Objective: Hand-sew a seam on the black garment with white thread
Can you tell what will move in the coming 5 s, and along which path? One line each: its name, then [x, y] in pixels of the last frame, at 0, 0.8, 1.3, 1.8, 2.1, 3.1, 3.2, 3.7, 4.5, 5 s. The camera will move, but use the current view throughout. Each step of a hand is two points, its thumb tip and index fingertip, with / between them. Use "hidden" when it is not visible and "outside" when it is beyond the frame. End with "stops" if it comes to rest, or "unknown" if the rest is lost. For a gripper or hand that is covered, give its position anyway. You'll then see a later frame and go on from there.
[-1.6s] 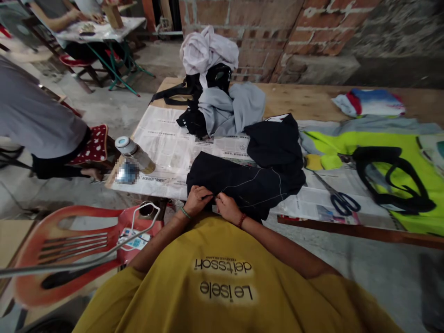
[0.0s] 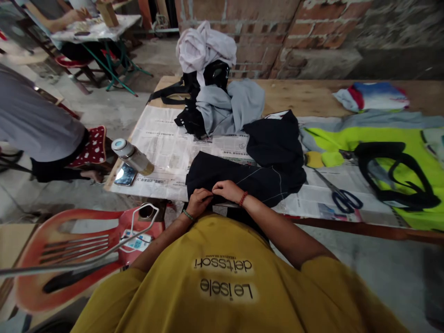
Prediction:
sewing needle with white thread: [212, 192] [213, 189] [220, 179] [211, 175] [246, 141] [220, 178] [217, 181] [218, 183] [216, 186] [216, 190]
right hand: [214, 192]/[212, 192] [212, 186]/[212, 187] [217, 173]/[218, 174] [215, 171]/[213, 171] [249, 144]/[242, 145] unknown

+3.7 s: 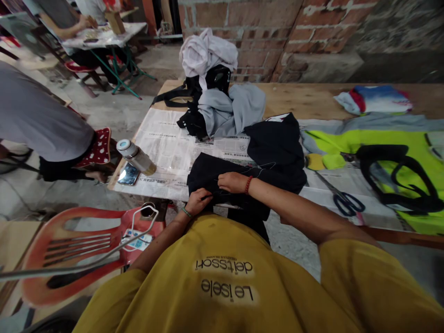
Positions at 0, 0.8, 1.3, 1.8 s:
right hand: [220, 187]/[221, 188] [217, 189]/[216, 191] [218, 194]/[218, 195] [217, 195]/[217, 196]

